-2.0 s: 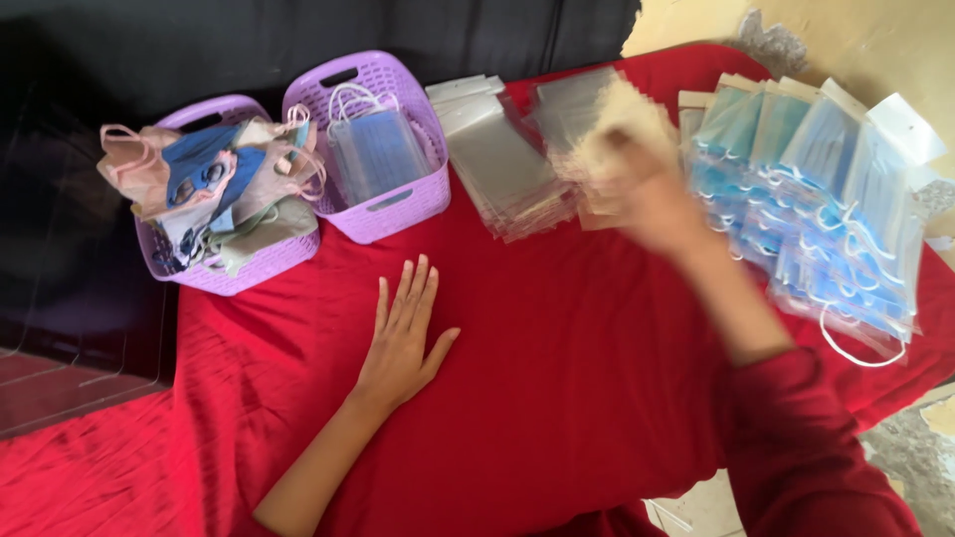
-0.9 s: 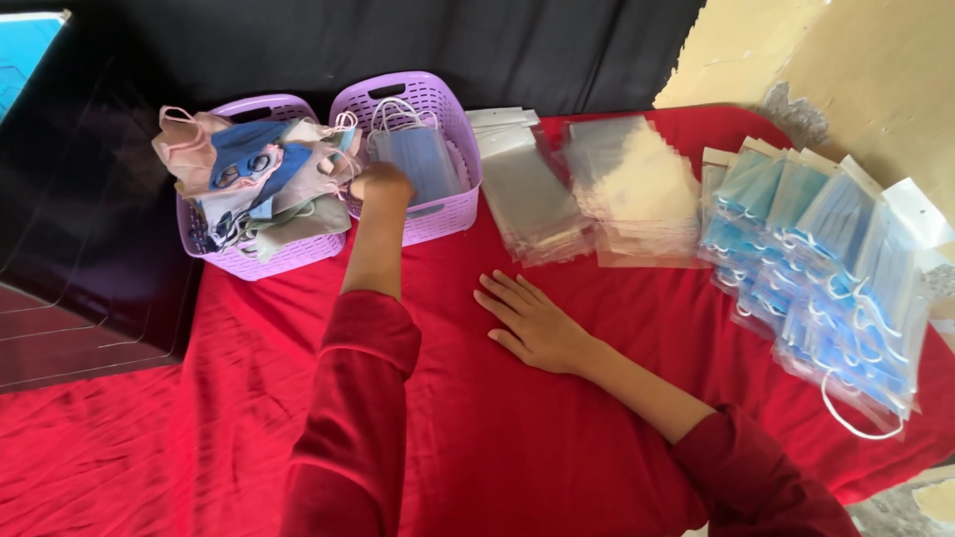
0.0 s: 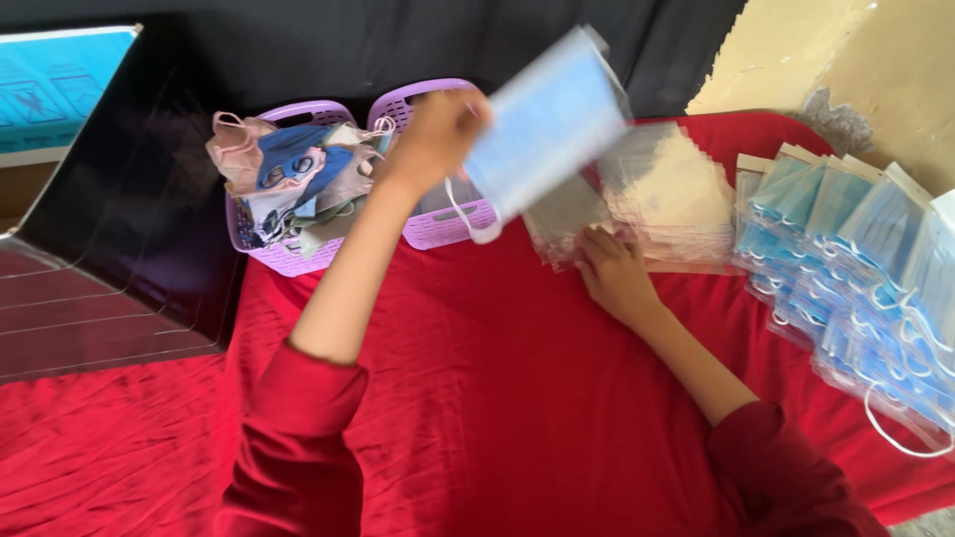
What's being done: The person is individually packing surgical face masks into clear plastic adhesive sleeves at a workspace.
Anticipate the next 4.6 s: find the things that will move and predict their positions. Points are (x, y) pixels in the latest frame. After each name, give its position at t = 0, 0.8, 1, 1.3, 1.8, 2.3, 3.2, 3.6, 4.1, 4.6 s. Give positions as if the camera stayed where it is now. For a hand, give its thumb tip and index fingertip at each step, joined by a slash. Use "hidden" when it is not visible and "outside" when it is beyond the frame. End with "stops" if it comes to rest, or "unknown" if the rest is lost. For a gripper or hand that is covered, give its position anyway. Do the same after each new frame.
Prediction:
blue surgical mask: (546, 125) (526, 381) (526, 381) (526, 381) (526, 381) (526, 381) (529, 382) (546, 367) (595, 332) (562, 350)
clear plastic sleeve with white header: (567, 212) (537, 226) (508, 259) (467, 260) (440, 272) (410, 409) (411, 404) (422, 394) (432, 372) (425, 379)
left hand: (480, 118)/(491, 137) (509, 266)/(522, 279) (507, 281)/(505, 273) (482, 275)/(491, 261) (425, 280)/(366, 241) (483, 402)/(472, 360) (465, 382)/(464, 370) (467, 367)/(473, 358) (478, 368)/(467, 356) (484, 356)/(481, 349)
right hand: (582, 262)/(578, 238) (531, 294)/(529, 287) (490, 354)/(488, 349) (502, 338)/(510, 312) (504, 339)/(505, 333) (474, 392)/(474, 384) (489, 358)/(490, 350) (510, 333)/(504, 320) (561, 304)/(559, 291) (521, 321)/(521, 295)

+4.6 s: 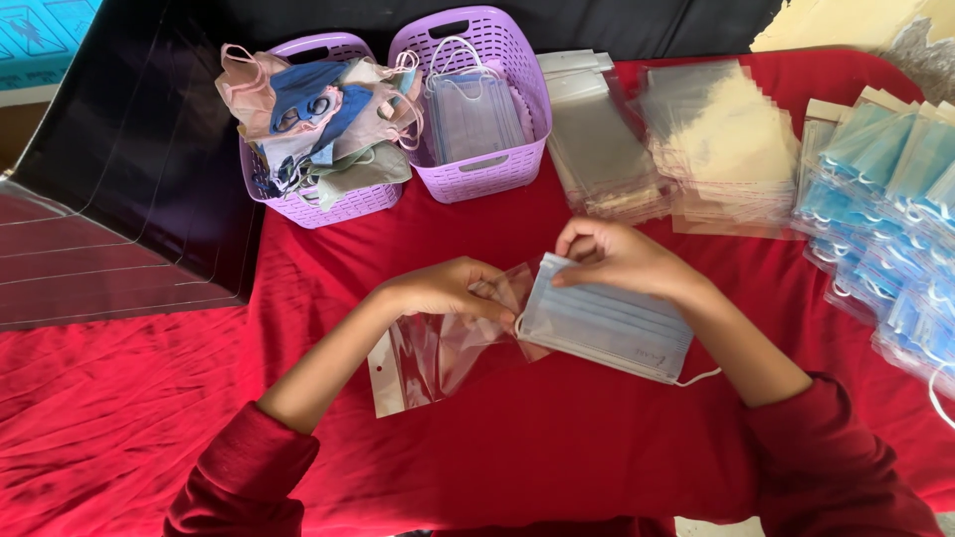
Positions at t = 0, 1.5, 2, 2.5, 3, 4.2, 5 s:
blue surgical mask: (607, 321) (555, 263) (546, 242) (535, 261) (506, 282) (513, 292) outside
clear plastic sleeve with white header: (455, 346) (449, 332) (451, 321) (459, 312) (481, 301) (502, 295) outside
left hand: (515, 320)/(511, 312) (505, 273)/(508, 263) (500, 263)/(503, 252) (506, 260)/(507, 253) (528, 257)/(530, 231) (525, 305)/(503, 255) (529, 309)/(514, 248)
right hand: (554, 283)/(555, 255) (614, 193)/(597, 173) (591, 210)/(595, 170) (574, 237)/(570, 200) (546, 251)/(554, 217) (517, 292)/(512, 246) outside

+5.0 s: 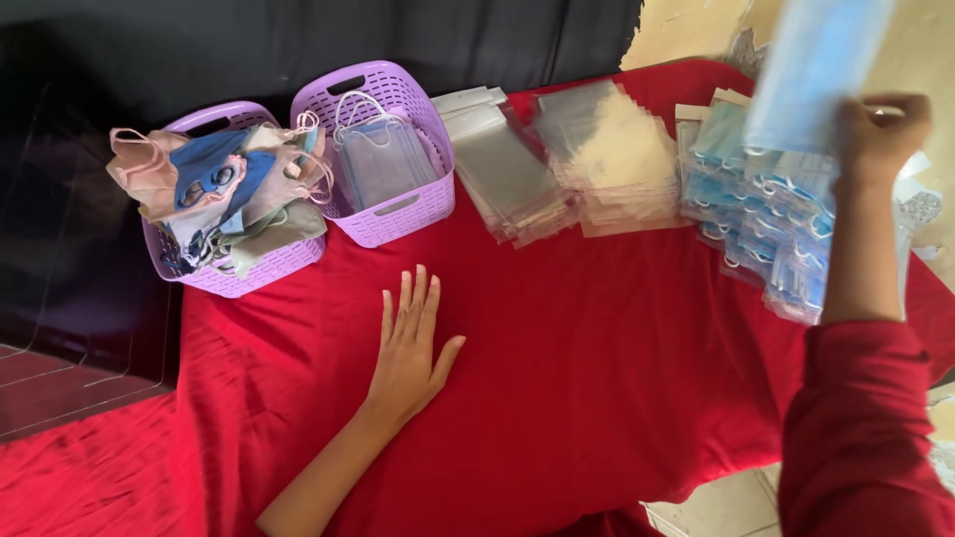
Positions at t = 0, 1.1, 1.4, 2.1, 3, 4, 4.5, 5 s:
blue surgical mask: (818, 72) (780, 148) stops
clear plastic sleeve with white header: (818, 67) (780, 144) stops
blue surgical mask: (384, 161) (384, 161) (386, 156) (443, 46) (518, 313) (513, 320) (513, 320) (506, 323)
clear plastic sleeve with white header: (501, 167) (501, 167) (501, 167) (501, 167) (498, 172) (408, 303) (394, 387) (365, 405)
left hand: (461, 334)/(435, 279) (390, 172)/(394, 159) (367, 165)/(359, 157) (360, 105)/(378, 96) (527, 356)/(503, 339) (386, 314)/(382, 289) (400, 373)/(368, 313) (403, 364)/(401, 367)
right hand: (850, 105)/(871, 99) (498, 322)/(477, 288) (497, 317)/(477, 286) (503, 319)/(480, 283) (520, 211)/(523, 210) (453, 334)/(450, 333) (435, 380)/(424, 362) (441, 317)/(438, 307)

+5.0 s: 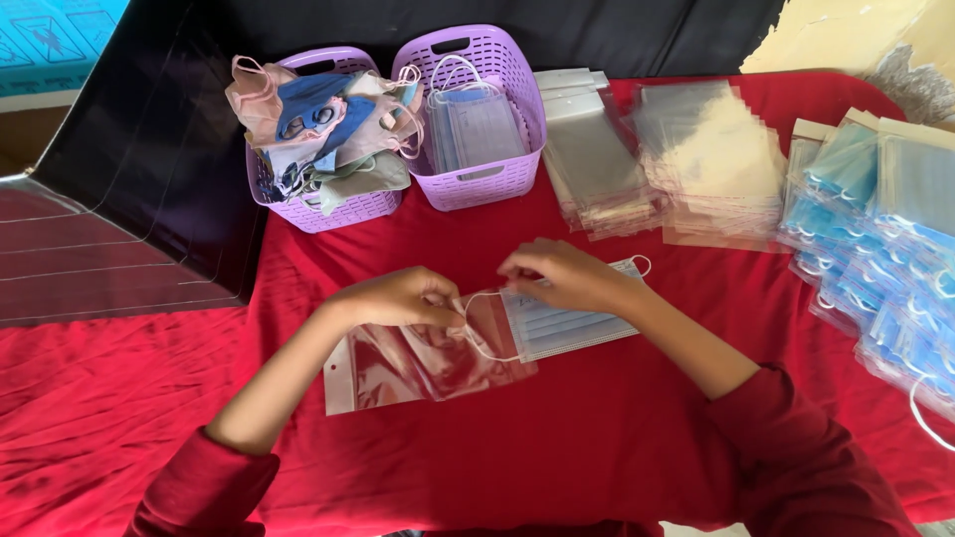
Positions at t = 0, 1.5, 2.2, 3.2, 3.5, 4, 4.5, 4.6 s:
blue surgical mask: (575, 312) (667, 277) (626, 297) (605, 297) (600, 303) (598, 303) (575, 260) (569, 250)
clear plastic sleeve with white header: (425, 358) (474, 361) (467, 363) (464, 351) (463, 349) (458, 347) (455, 338) (453, 337)
left hand: (465, 329)/(461, 331) (517, 319)/(520, 318) (527, 316)/(530, 312) (527, 298)/(524, 308) (529, 293)/(530, 303) (526, 288)/(530, 296) (508, 270)/(512, 271) (498, 273)/(501, 277)
right hand: (509, 292)/(507, 281) (632, 243)/(628, 216) (584, 269)/(585, 241) (554, 263)/(551, 234) (543, 277)/(549, 251) (545, 267)/(541, 263) (624, 191)/(616, 178) (628, 180)/(630, 160)

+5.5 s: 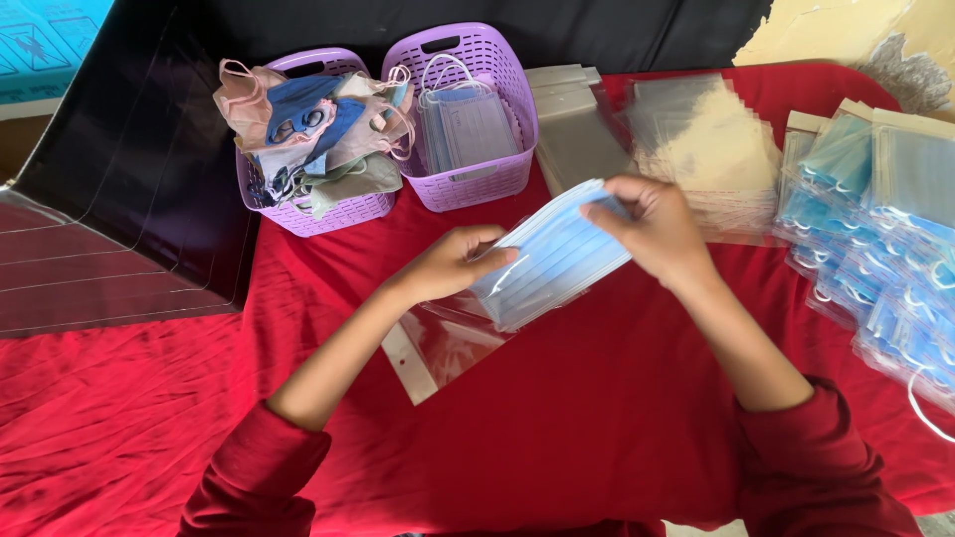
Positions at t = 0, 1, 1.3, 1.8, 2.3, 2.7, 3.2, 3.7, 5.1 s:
blue surgical mask: (549, 257) (505, 273) (500, 272) (513, 309) (507, 308) (515, 310) (750, 174) hidden outside
clear plastic sleeve with white header: (466, 316) (487, 289) (486, 285) (503, 314) (497, 310) (505, 313) (741, 157) hidden outside
left hand: (509, 251)/(513, 255) (536, 226)/(546, 204) (531, 216)/(538, 197) (534, 249)/(527, 206) (521, 312)/(499, 264) (524, 317)/(502, 260) (531, 331)/(539, 289) (533, 324)/(535, 280) (472, 149)/(452, 132)
right hand: (589, 209)/(589, 207) (557, 227)/(559, 215) (565, 213)/(559, 217) (575, 254)/(591, 253) (514, 302)/(504, 252) (521, 284)/(521, 265) (827, 183)/(823, 171) unknown

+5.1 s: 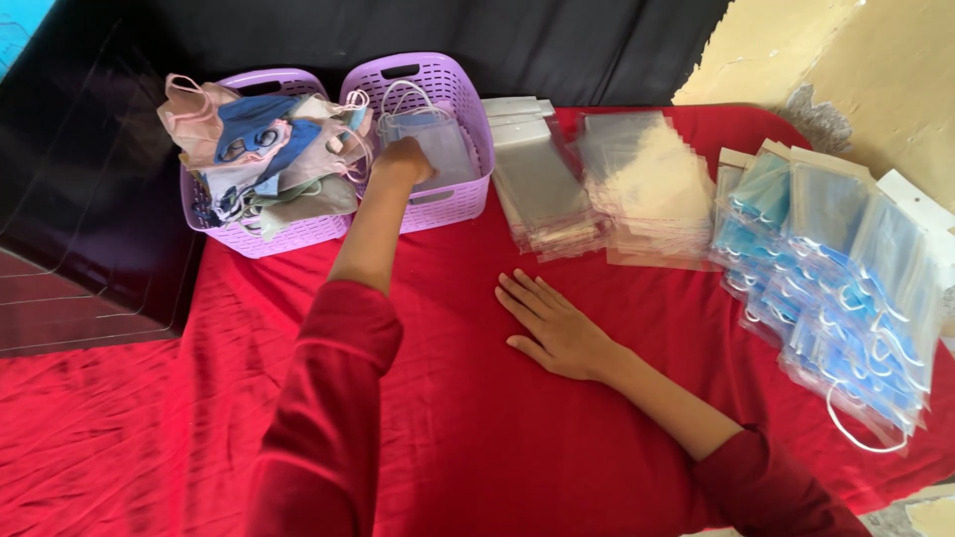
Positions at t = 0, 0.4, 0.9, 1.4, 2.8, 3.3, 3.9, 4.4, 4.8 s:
blue surgical mask: (433, 149) (430, 149) (432, 147) (552, 232) (513, 365) (513, 365) (513, 365) (529, 360) (534, 355)
clear plastic sleeve with white header: (537, 182) (537, 182) (537, 182) hidden (401, 362) (402, 416) (385, 419) (382, 420) (405, 420)
left hand: (431, 175)/(411, 158) (413, 180)/(392, 156) (411, 168)/(406, 155) (485, 206)/(491, 202) (445, 348)/(466, 334) (452, 379)/(458, 345) (437, 367)/(438, 356) (433, 358)/(438, 353) (461, 361)/(461, 350)
right hand: (507, 340)/(493, 296) (506, 338)/(494, 294) (507, 339)/(494, 297) (553, 255)/(559, 246) (441, 445)/(442, 447) (499, 428)/(491, 422) (476, 351)/(469, 327) (495, 331)/(492, 320) (497, 323)/(493, 312)

